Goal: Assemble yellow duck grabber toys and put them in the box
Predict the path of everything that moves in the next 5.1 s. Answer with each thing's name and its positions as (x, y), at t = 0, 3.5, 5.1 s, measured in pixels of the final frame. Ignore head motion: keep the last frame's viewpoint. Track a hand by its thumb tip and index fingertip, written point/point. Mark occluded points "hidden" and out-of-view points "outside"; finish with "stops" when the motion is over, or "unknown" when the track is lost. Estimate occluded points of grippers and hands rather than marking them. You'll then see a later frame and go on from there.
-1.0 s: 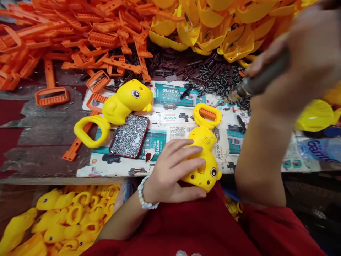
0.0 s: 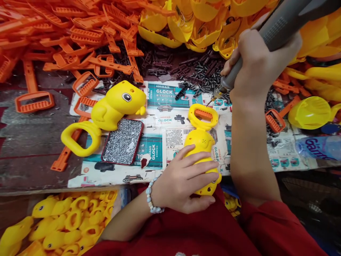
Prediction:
grey electric screwdriver: (261, 41) (274, 89) hidden
yellow duck grabber toy with orange trigger: (201, 152) (205, 157) (198, 172)
left hand: (217, 200)/(218, 180) (239, 217)/(232, 194) (192, 167)/(190, 164)
right hand: (244, 36)/(259, 32) (257, 79)/(277, 73) unknown

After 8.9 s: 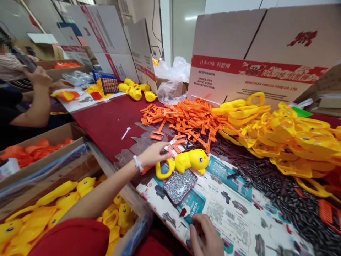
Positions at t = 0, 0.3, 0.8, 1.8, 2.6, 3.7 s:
yellow duck shell half: (184, 162) (185, 163) (187, 170) (217, 235) (217, 246) (217, 240)
small black plastic pin: hidden hidden hidden (235, 175) hidden (228, 202)
left hand: (169, 152)/(170, 143) (172, 169)/(176, 158) (157, 154)/(160, 151) outside/(239, 252) outside/(238, 252) outside/(239, 250)

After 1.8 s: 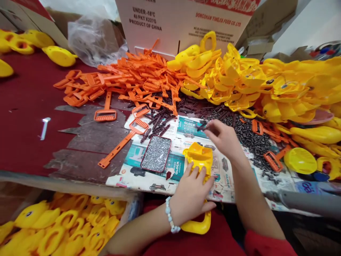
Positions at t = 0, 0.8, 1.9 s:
small black plastic pin: (202, 127) hidden (202, 151)
right hand: (207, 133)/(207, 131) (190, 148)/(191, 146) (209, 152)/(208, 152)

